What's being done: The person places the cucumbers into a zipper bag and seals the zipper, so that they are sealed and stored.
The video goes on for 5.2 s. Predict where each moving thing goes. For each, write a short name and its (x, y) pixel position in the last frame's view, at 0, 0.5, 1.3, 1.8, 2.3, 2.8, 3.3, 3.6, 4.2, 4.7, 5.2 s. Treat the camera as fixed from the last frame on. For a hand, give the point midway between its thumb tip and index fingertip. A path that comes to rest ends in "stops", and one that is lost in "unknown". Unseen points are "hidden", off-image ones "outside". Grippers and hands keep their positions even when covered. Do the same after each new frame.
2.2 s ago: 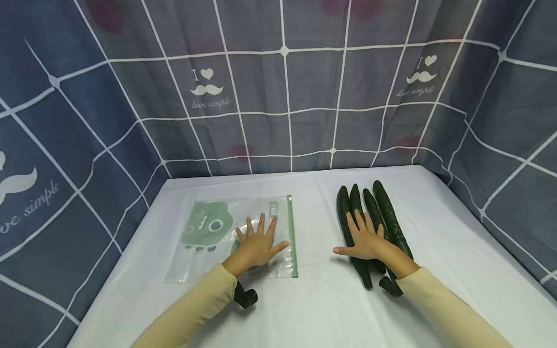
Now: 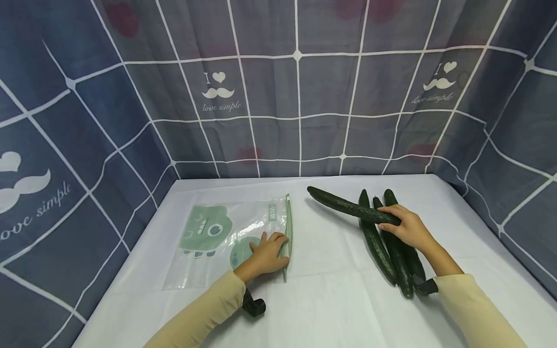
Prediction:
clear zipper bag with green print: (233, 242) (233, 242) (231, 243) (229, 239) (228, 235) (230, 237) (229, 237) (229, 230) (226, 232) (218, 242) (226, 235)
dark green cucumber: (353, 209) (341, 217) (337, 225) (334, 228) (333, 229) (333, 229) (334, 228) (334, 229) (330, 226) (313, 224) (313, 226)
left hand: (286, 251) (287, 250) (285, 250) (280, 261) (276, 258) (270, 251) (266, 245) (261, 252) (267, 253) (271, 251) (276, 250)
right hand: (380, 219) (369, 225) (362, 229) (360, 233) (360, 232) (360, 233) (360, 233) (360, 234) (356, 232) (339, 228) (339, 229)

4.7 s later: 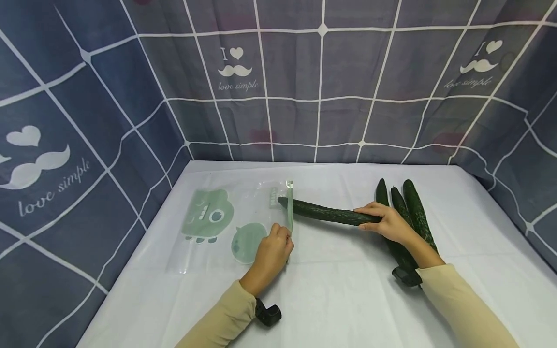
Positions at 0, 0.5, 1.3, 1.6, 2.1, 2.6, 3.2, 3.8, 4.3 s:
clear zipper bag with green print: (233, 228) (242, 222) (254, 214) (250, 219) (244, 219) (245, 220) (239, 221) (245, 215) (243, 215)
dark green cucumber: (330, 214) (330, 215) (297, 201) (289, 203) (283, 205) (286, 205) (281, 196) (277, 193) (272, 206)
left hand: (286, 240) (291, 239) (300, 241) (298, 242) (293, 241) (293, 241) (292, 240) (295, 243) (289, 239)
right hand: (357, 220) (357, 221) (322, 205) (313, 206) (311, 207) (320, 211) (312, 208) (305, 203) (304, 213)

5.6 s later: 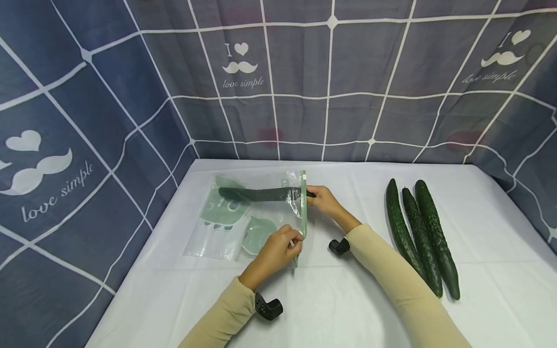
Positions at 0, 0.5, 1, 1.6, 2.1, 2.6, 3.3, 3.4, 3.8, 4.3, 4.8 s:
dark green cucumber: (266, 194) (268, 200) (266, 201) (259, 199) (257, 197) stops
dark green cucumber: (399, 231) (399, 231) (399, 231) (399, 231) (399, 231) (399, 231) (399, 231) (399, 231) (412, 228) (413, 224) (393, 221)
left hand: (299, 244) (295, 241) (294, 242) (293, 242) (297, 241) (298, 237) (299, 234) (299, 234) (298, 233) (294, 221) (294, 218)
right hand: (298, 196) (308, 206) (309, 208) (307, 206) (307, 204) (342, 193) (405, 232) (407, 240) (410, 261) (424, 245) (416, 247)

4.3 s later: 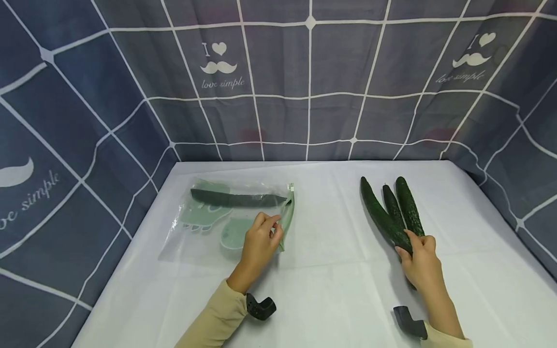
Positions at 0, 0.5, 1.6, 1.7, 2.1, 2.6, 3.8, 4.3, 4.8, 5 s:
dark green cucumber: (386, 224) (365, 222) (296, 216) (285, 214) (264, 206) (254, 206) (250, 211) (243, 212) stops
right hand: (404, 241) (396, 244) (340, 221) (327, 217) (297, 212) (289, 210) (288, 216) stops

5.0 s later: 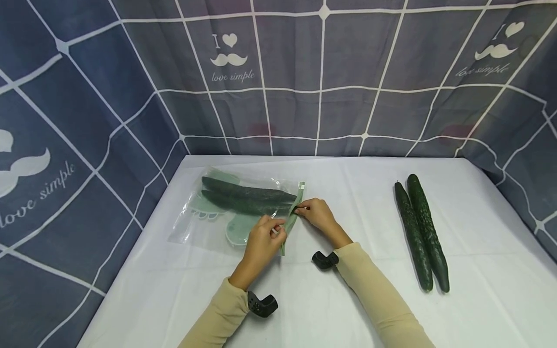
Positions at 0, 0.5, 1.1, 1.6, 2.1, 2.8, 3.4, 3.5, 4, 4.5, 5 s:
dark green cucumber: (414, 236) (414, 236) (414, 236) (414, 236) (413, 231) (420, 237) (424, 243) (419, 240) (384, 252) (350, 255) (283, 229)
left hand: (282, 228) (282, 228) (294, 226) (285, 225) (283, 222) stops
right hand: (294, 211) (293, 211) (323, 215) (402, 238) (421, 263) (430, 257) (425, 246) (424, 247) (410, 257) (390, 260) (337, 228)

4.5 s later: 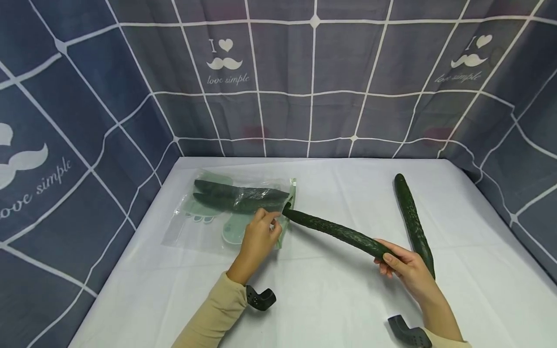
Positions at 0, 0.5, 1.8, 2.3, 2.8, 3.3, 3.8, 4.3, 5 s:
dark green cucumber: (341, 232) (284, 213) (255, 213) (250, 213) (250, 213) (248, 213) (240, 213) stops
right hand: (379, 251) (328, 222) (292, 215) (283, 217) (296, 218) (293, 217) (290, 216) (291, 217) (328, 226)

